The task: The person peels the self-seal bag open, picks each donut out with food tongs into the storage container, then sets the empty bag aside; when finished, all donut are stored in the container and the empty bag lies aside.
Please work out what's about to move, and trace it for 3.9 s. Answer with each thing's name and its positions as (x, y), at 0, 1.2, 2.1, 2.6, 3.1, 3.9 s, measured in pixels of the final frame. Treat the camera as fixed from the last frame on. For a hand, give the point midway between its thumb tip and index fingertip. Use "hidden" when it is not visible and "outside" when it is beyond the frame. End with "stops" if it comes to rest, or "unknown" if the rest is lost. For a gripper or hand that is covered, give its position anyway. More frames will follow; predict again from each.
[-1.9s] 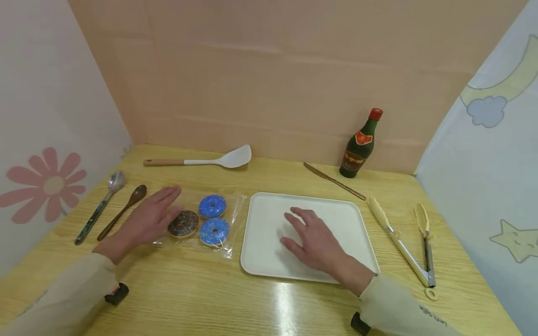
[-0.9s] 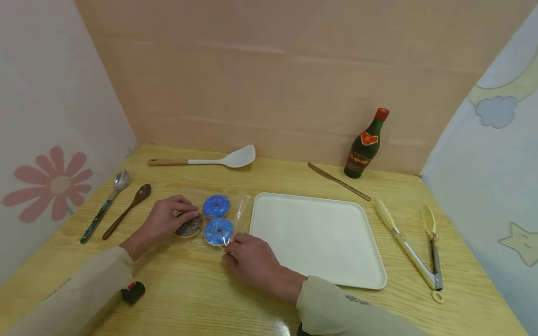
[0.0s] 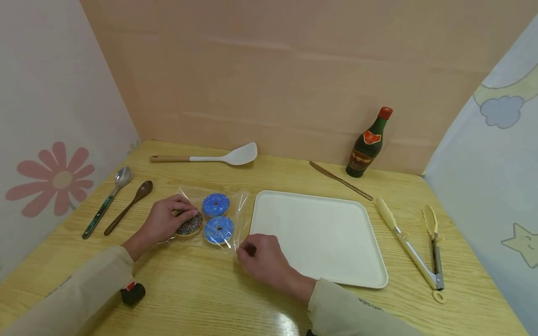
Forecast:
right hand: (242, 256) (232, 230) (235, 236) (248, 233) (257, 233) (248, 219)

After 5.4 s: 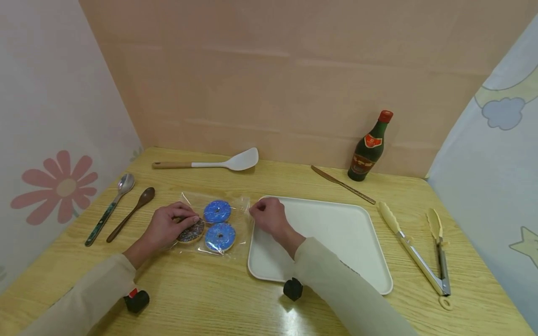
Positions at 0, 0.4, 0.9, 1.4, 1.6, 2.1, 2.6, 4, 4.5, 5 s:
yellow-tipped metal food tongs: (425, 251) (425, 251) (425, 251) (425, 251) (425, 251) (425, 251) (425, 251) (425, 247) (416, 245) (390, 230)
right hand: (254, 212) (260, 211) (255, 229) (255, 240) (256, 241) (268, 241) (349, 255) (433, 259) (426, 258) (400, 247)

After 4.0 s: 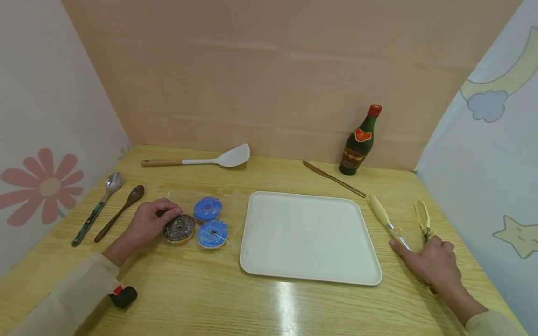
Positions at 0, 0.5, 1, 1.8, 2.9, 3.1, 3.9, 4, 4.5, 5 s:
light blue sprinkled donut: (213, 234) (213, 234) (213, 234) (213, 234) (213, 234) (213, 234) (209, 237) (210, 237) (221, 225) (252, 217)
yellow-tipped metal food tongs: (414, 239) (405, 238) (379, 223) (291, 229) (269, 230) (267, 230) (264, 234) (264, 234) (276, 229) (304, 230)
right hand: (422, 250) (415, 250) (389, 240) (304, 236) (280, 235) (279, 235) (276, 238) (277, 239) (289, 236) (317, 238)

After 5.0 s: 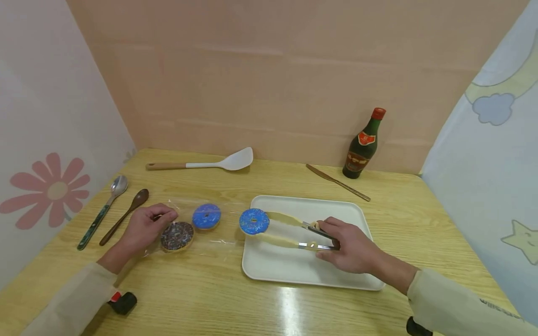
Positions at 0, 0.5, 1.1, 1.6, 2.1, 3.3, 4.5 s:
light blue sprinkled donut: (254, 221) (273, 221) stops
yellow-tipped metal food tongs: (306, 236) (323, 239) (324, 237) (326, 235) (298, 242) (251, 235) (250, 239)
right hand: (319, 243) (337, 245) (339, 244) (338, 242) (309, 250) (263, 242) (264, 247)

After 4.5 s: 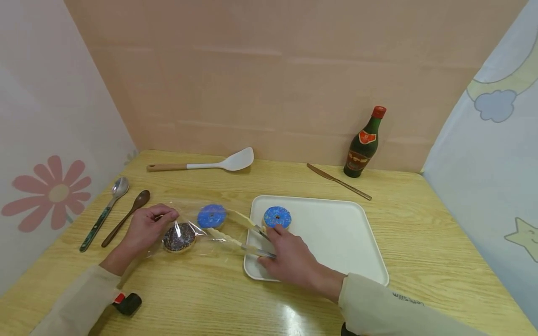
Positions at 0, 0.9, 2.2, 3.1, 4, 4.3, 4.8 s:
darker blue sprinkled donut: (212, 217) (251, 235) (315, 218) stops
yellow-tipped metal food tongs: (251, 239) (301, 269) (357, 257) (359, 251) (278, 242) (263, 242) (249, 244)
right hand: (265, 247) (314, 283) (373, 270) (373, 264) (291, 250) (275, 249) (263, 250)

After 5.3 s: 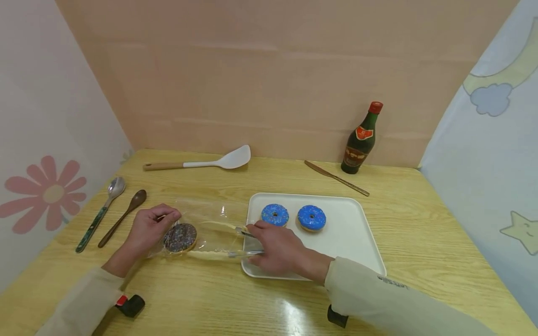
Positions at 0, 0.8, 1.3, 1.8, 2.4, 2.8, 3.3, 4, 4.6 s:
chocolate sprinkled donut: (180, 238) (179, 238) (193, 226) (216, 224) (221, 234) (221, 232) (247, 228) (311, 211) (345, 214)
yellow-tipped metal food tongs: (238, 243) (232, 243) (246, 240) (269, 249) (268, 252) (269, 252) (296, 257) (356, 252) (388, 255)
left hand: (179, 217) (178, 218) (174, 216) (170, 216) stops
right hand: (251, 245) (245, 246) (259, 247) (282, 259) (282, 261) (283, 264) (310, 270) (371, 268) (405, 271)

